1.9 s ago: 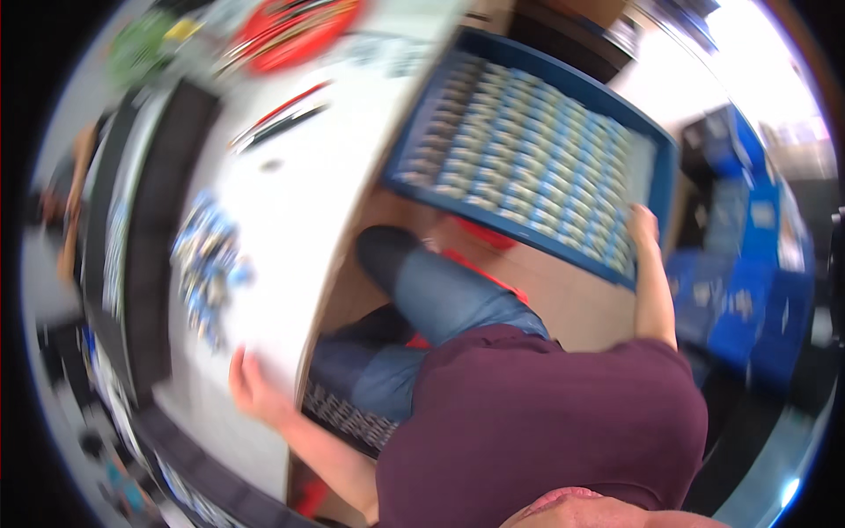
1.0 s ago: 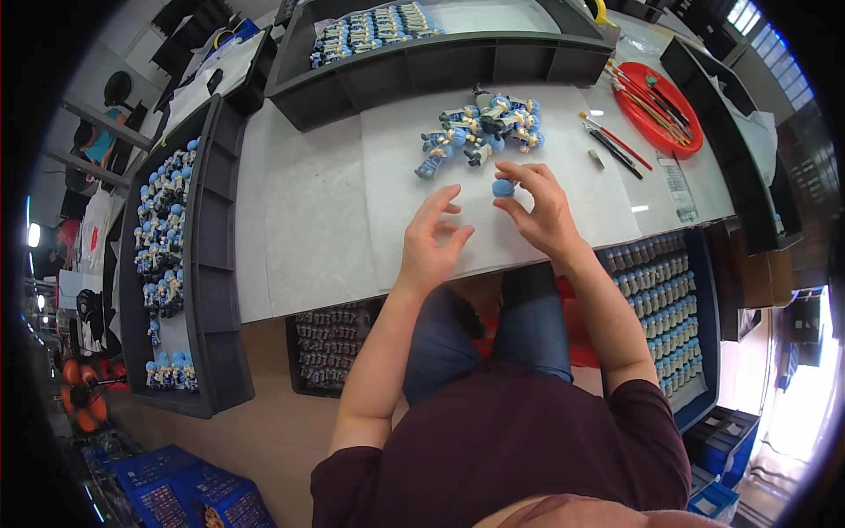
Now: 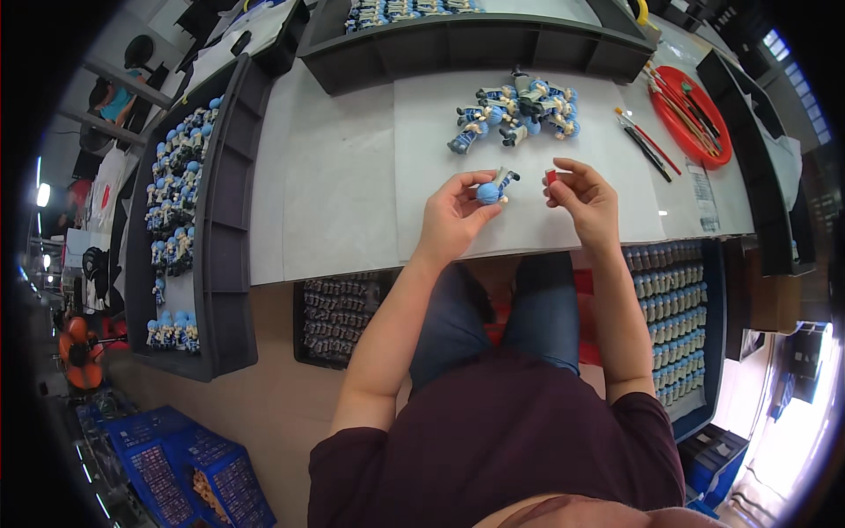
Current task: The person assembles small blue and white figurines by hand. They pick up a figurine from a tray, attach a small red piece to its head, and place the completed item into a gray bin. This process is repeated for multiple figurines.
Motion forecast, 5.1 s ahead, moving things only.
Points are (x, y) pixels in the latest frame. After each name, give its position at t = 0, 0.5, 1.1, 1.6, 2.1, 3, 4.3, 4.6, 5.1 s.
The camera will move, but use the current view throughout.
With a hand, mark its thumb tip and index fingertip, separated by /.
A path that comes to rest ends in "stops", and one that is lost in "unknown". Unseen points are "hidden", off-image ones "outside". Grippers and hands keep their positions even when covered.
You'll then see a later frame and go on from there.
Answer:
small red and gray block: (551, 178) (537, 193) (521, 190) (521, 176) (523, 178) (508, 187) (547, 190) (520, 200) (593, 164)
left hand: (497, 209)/(491, 179) (503, 220)/(502, 192) (506, 220)/(498, 181) (506, 218)/(497, 183) (507, 218)/(497, 182) (507, 217)/(498, 182) (499, 215)/(492, 187) stops
right hand: (554, 183)/(556, 162) (529, 196)/(535, 183) (512, 198)/(531, 184) (516, 187)/(537, 178) (515, 189)/(533, 179) (512, 193)/(529, 184) (533, 196)/(558, 189) (512, 202)/(539, 194) (588, 170)/(607, 157)

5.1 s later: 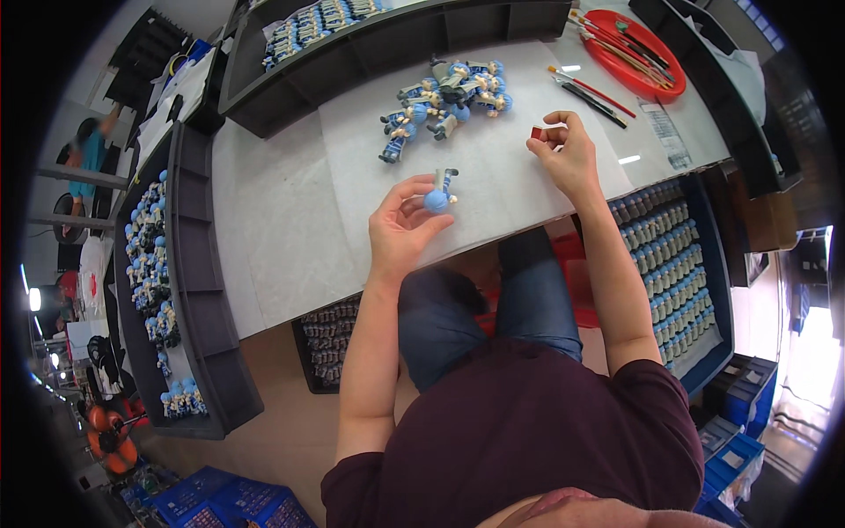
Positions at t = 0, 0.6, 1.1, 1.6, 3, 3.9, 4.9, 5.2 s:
small red and gray block: (536, 133) (602, 133) (649, 200) (634, 192) (559, 141) stops
thin black pen-like tools: (593, 103) (593, 103) (593, 103) (593, 103) (513, 195) (510, 202) stops
right hand: (534, 141)/(551, 121) (605, 141)/(612, 131) (654, 209)/(658, 202) (648, 200)/(652, 194) (487, 195)/(483, 179) (457, 205)/(474, 199) stops

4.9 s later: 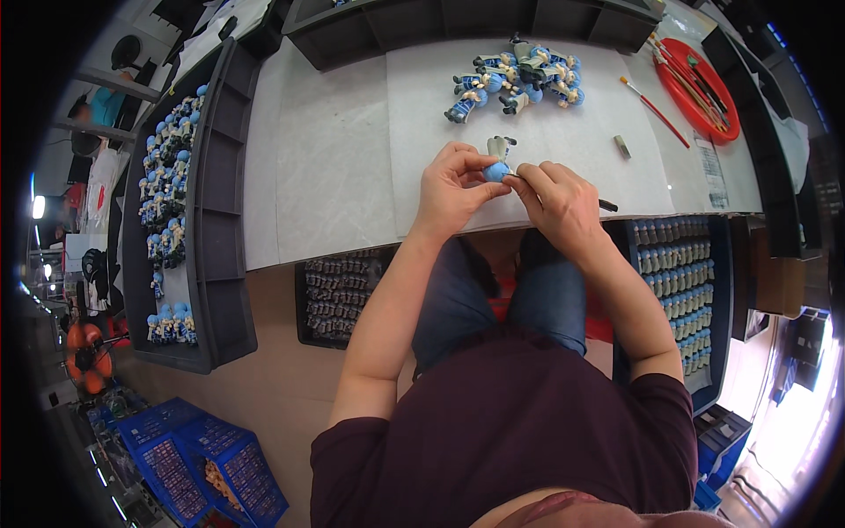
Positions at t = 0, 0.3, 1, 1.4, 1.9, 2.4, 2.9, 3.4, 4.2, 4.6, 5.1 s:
thin black pen-like tools: (565, 191) (565, 193) (565, 193) (563, 192) (588, 138) (564, 194) (564, 193) (563, 194) (565, 183) (645, 113) (654, 120)
right hand: (512, 181)/(529, 180) (513, 179)/(530, 180) (514, 180)/(528, 180) (514, 180)/(528, 178) (571, 132)/(576, 124) (513, 184)/(527, 180) (513, 183)/(529, 182) (514, 183)/(529, 182) (514, 176)/(527, 164) (620, 96)/(619, 80) (639, 154)/(641, 133)

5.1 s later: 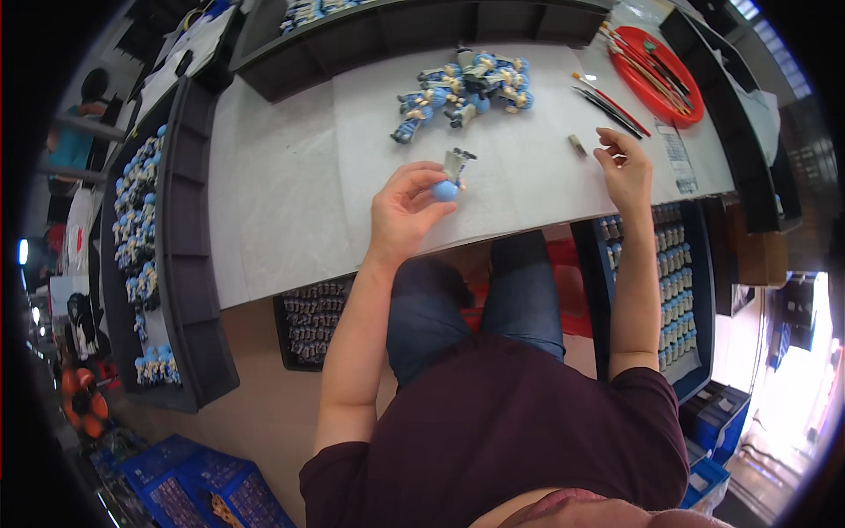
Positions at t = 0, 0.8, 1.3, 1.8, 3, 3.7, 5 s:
small red and gray block: (577, 145) (552, 147) (467, 167) (458, 173) (578, 139) stops
left hand: (452, 205)/(447, 177) (456, 205)/(449, 175) (460, 202)/(451, 177) (463, 199)/(454, 179) (413, 167)/(430, 159) (420, 173)/(431, 156) (418, 173)/(424, 154)
right hand: (597, 150)/(598, 128) (551, 156)/(550, 132) (460, 180)/(472, 157) (461, 177)/(476, 162) (461, 204)/(454, 176) (461, 205)/(456, 178) (455, 209)/(457, 166)

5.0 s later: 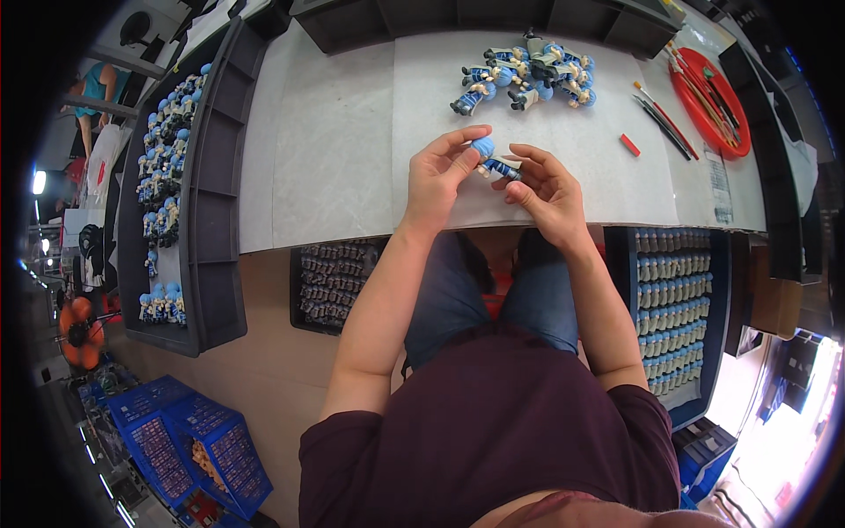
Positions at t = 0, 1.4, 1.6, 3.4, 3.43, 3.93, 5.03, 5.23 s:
blue-haired figurine: (492, 158) (681, 251) (700, 369) hidden hidden hidden hidden hidden
blue-haired figurine: hidden hidden hidden (564, 68) (564, 66) (491, 150) stops
left hand: (474, 147)/(483, 129) (449, 142)/(458, 127) (447, 141)/(455, 126) (497, 169)/(505, 154) (497, 169)/(504, 153) (464, 136)/(475, 123) (471, 139)/(476, 125) (472, 141)/(479, 127)
right hand: (505, 189)/(512, 147) (659, 255)/(677, 239) (694, 375)/(706, 371) (568, 82)/(554, 57) (568, 83)/(557, 56) (500, 166)/(505, 143) (489, 185)/(495, 150) (488, 189)/(495, 150)

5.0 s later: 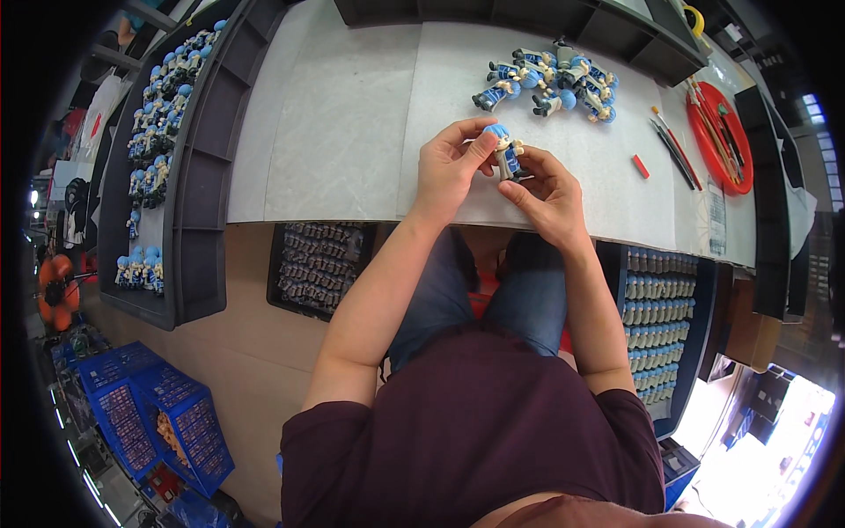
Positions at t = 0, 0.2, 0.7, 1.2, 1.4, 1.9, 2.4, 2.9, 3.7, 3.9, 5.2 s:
right hand: (501, 185)/(511, 150) (499, 189)/(511, 150) (497, 192)/(507, 152) (498, 191)/(508, 153) (498, 191)/(508, 153) (501, 185)/(510, 149) (502, 186)/(511, 148) (499, 188)/(512, 147) (503, 183)/(513, 148) (502, 184)/(512, 148) (513, 173)/(533, 137)

